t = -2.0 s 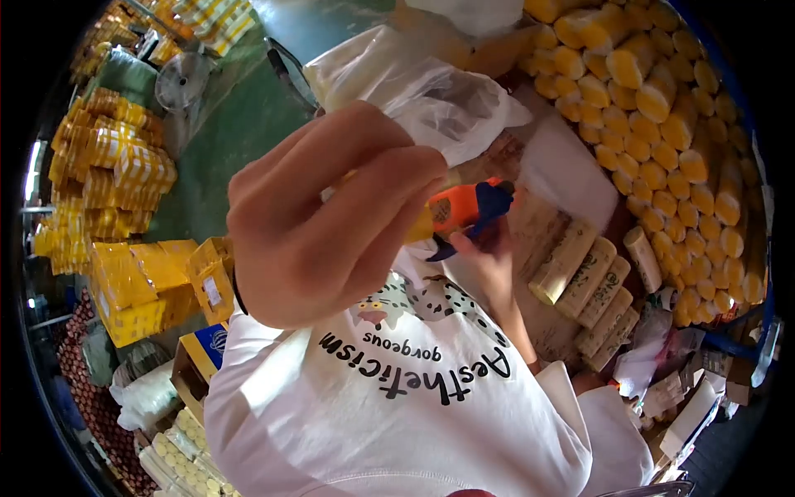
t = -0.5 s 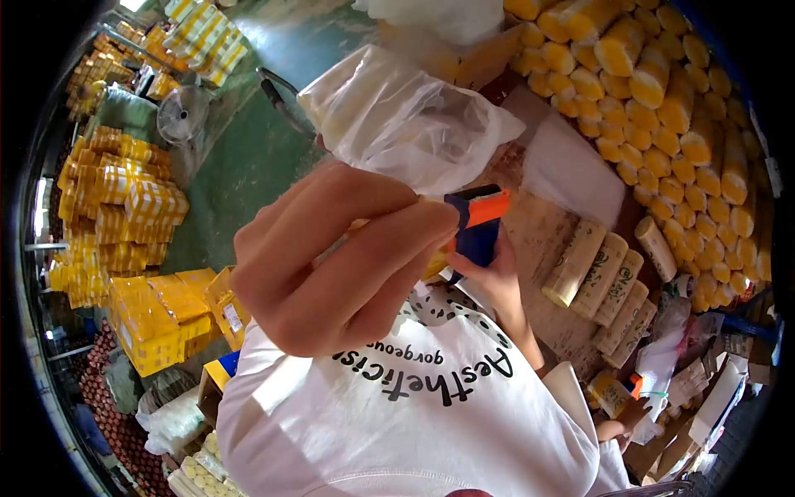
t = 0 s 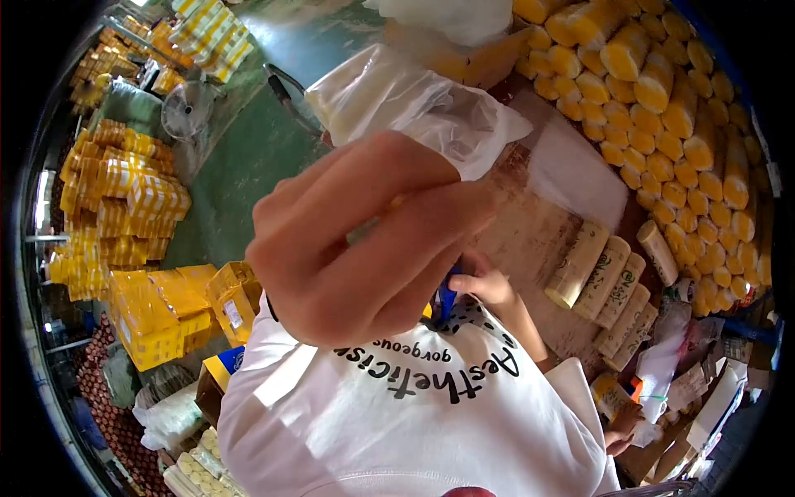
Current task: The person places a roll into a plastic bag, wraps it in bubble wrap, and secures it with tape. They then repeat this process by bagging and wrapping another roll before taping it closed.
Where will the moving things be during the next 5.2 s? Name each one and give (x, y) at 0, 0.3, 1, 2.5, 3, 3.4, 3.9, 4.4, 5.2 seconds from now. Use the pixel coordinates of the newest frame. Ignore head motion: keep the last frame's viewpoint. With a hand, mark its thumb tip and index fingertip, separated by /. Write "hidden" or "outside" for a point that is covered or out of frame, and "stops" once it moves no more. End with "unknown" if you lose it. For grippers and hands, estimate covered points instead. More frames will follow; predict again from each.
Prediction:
orange and blue tape dispenser: (445, 293) (431, 293) (438, 265) hidden (522, 209) (526, 213) (532, 198) (515, 186) (607, 229)
left hand: (453, 197)/(476, 187) (418, 215)/(431, 197) (264, 177)/(259, 156) (391, 308)/(393, 273) (409, 340)/(420, 334) (393, 319)/(398, 316) (411, 320)/(414, 325) (422, 320)/(430, 329) (437, 192)/(447, 174)
right hand: (450, 285)/(426, 247) (451, 269)/(420, 237) (455, 311)/(423, 239) (463, 267)/(472, 238) (507, 212)/(516, 185) (530, 210)/(529, 177) (522, 193)/(530, 160) (495, 198)/(507, 163) (609, 253)/(615, 231)

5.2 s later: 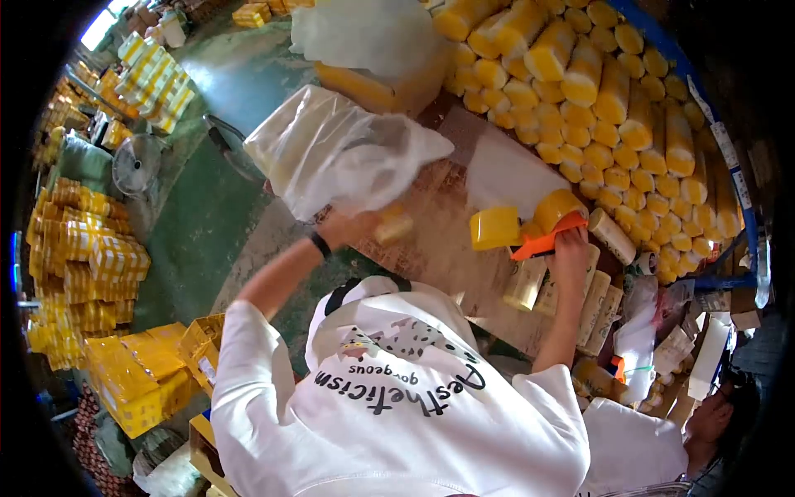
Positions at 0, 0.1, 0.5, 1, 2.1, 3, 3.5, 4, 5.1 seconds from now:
orange and blue tape dispenser: (549, 231) (551, 235) (531, 246) (499, 240) (467, 245) (464, 242) (423, 174) (365, 120) (325, 179)
bubble-wrapped roll with yellow tape: (391, 225) (391, 225) (391, 225) (393, 221) (399, 225) (407, 278) (301, 145) (264, 110) (252, 129)
large translucent plastic bag: (342, 154) (321, 130) (294, 118) (294, 110) stops
left hand: (378, 227)/(385, 209) (332, 170)/(333, 149) (358, 155)/(352, 140) (375, 204)/(367, 201) (418, 275)/(417, 262) (414, 293)/(414, 263) (344, 184)/(314, 149) (296, 132)/(281, 116) (271, 113)/(277, 108)
right hand: (555, 253)/(557, 232) (557, 257)/(560, 235) (533, 268)/(537, 249) (507, 258)/(511, 235) (452, 268)/(457, 259) (448, 260)/(452, 250) (397, 201)/(406, 186) (341, 147)/(352, 128) (327, 204)/(336, 188)

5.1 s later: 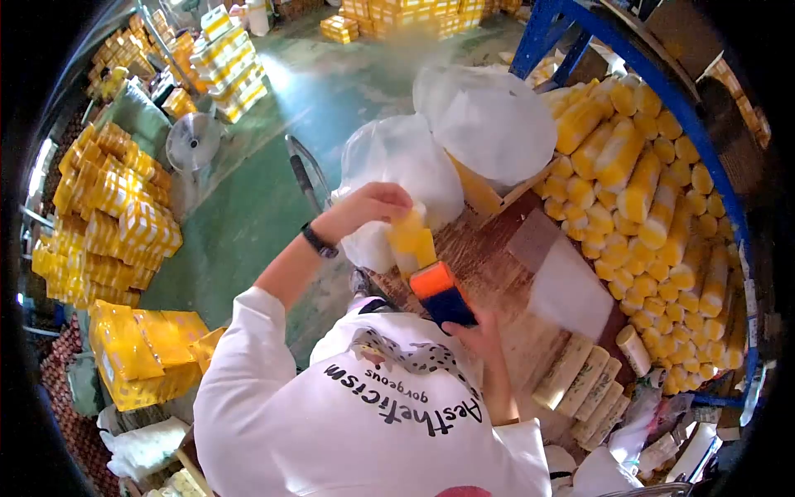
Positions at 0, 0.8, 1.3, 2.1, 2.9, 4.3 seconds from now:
orange and blue tape dispenser: (441, 294) (458, 305) (460, 299) hidden (520, 312) (520, 312)
bubble-wrapped roll with yellow tape: (407, 246) (407, 246) (407, 246) (407, 246) (412, 253) (424, 280)
strip of yellow tape: hidden (411, 216) (436, 247) (477, 301) (505, 318) (452, 284)
left hand: (405, 211)/(410, 206) (381, 164)/(376, 149) (428, 315)/(428, 325) (463, 270)/(480, 232) (424, 219)/(404, 186) (444, 290)/(426, 269)
right hand: (443, 325)/(448, 304) (461, 323)/(462, 309) (465, 303)/(465, 304) (501, 263)/(499, 243) (508, 316)/(515, 300) (433, 263)/(443, 262)

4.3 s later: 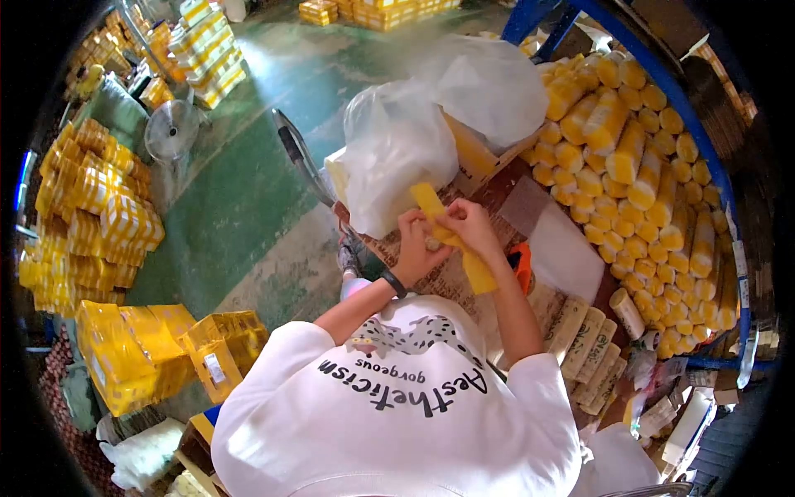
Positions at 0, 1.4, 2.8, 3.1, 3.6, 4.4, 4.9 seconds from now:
bubble-wrapped roll with yellow tape: (430, 234) (434, 228) (430, 225) (429, 226) (434, 225) (450, 225) (441, 221)
strip of yellow tape: (457, 239) (438, 249) (437, 246) (436, 247) (435, 244) (436, 225) (432, 219)
left hand: (448, 245)/(430, 224) (428, 242)/(419, 203) (428, 230)/(414, 200) (430, 238)/(416, 202) (422, 245)/(419, 199) (447, 232)/(434, 189) (438, 219)/(425, 175)
right hand: (437, 218)/(446, 218) (446, 275)/(446, 269) (460, 270)/(458, 273) (456, 269)/(453, 272) (452, 270)/(450, 271) (452, 251)/(446, 247) (446, 241)/(439, 240)

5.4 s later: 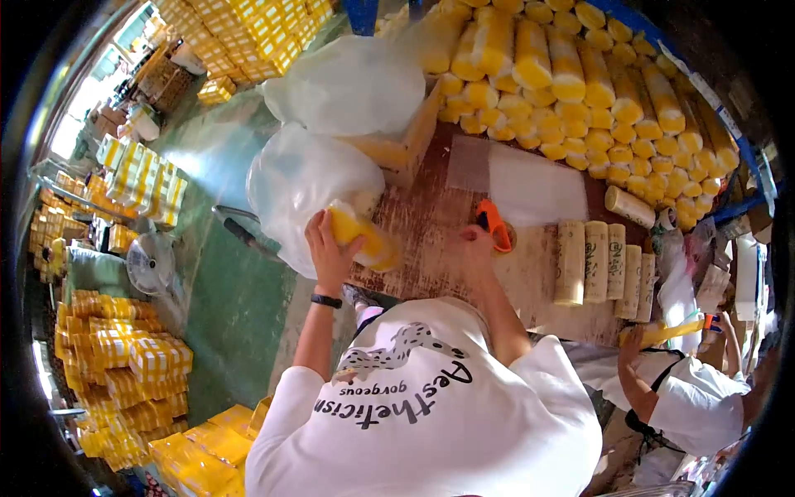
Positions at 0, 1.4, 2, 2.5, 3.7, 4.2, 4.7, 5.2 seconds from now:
orange and blue tape dispenser: (494, 226) (433, 307) (450, 301) (404, 307) (363, 233) (366, 236) (405, 263) (410, 271)
bubble-wrapped roll with yellow tape: (363, 237) (322, 243) (322, 243) (322, 243) (330, 230) (330, 223) (339, 231) (344, 232)
bubble wrap sheet: (538, 186) (409, 210) (525, 186) stops
left hand: (358, 237)/(328, 212) (345, 194)/(346, 186) (427, 260)/(443, 242) (324, 257)/(328, 253) (312, 210)/(320, 197) (339, 244)/(324, 193) (339, 245)/(324, 195) (342, 251)/(319, 227)
right hand: (455, 238)/(463, 231) (453, 321)/(438, 311) (472, 316)/(464, 305) (410, 337)/(403, 307) (363, 243)/(371, 247) (367, 247)/(375, 249) (409, 273)/(414, 273) (415, 285)/(418, 282)

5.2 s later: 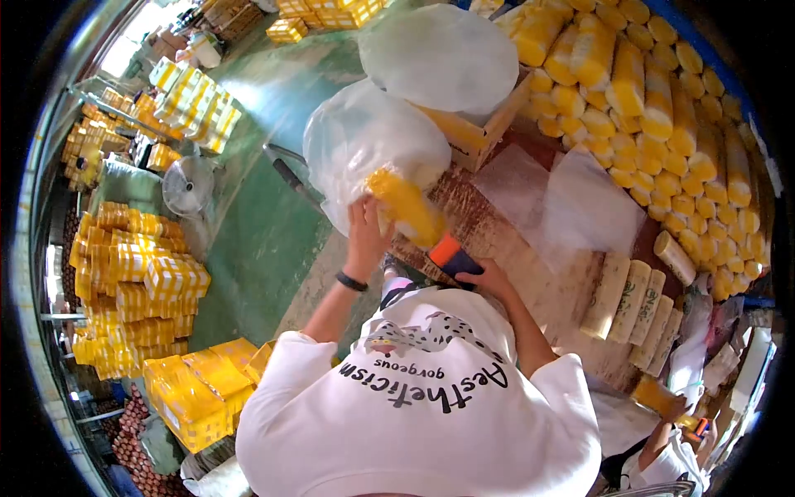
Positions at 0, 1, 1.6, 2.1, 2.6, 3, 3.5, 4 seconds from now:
orange and blue tape dispenser: (455, 258) (459, 257) (472, 263) (480, 269) (465, 267) (455, 255) (457, 257) (521, 276)
bubble-wrapped roll with yellow tape: (405, 207) (395, 209) (401, 203) (397, 209) (404, 227) (397, 212) (398, 205) (445, 227)
left hand: (395, 224)/(378, 195) (409, 209)/(416, 215) (415, 201)/(418, 210) (416, 207)/(406, 226) (406, 198)/(402, 177) (414, 200)/(414, 174) (428, 238)/(440, 222) (460, 261)/(489, 242)
right hand: (458, 276)/(462, 273) (460, 278)/(465, 276) (474, 284)/(484, 283) (481, 286)/(488, 289) (466, 283)/(480, 286) (453, 267)/(471, 270) (452, 267)/(466, 267) (523, 284)/(526, 281)

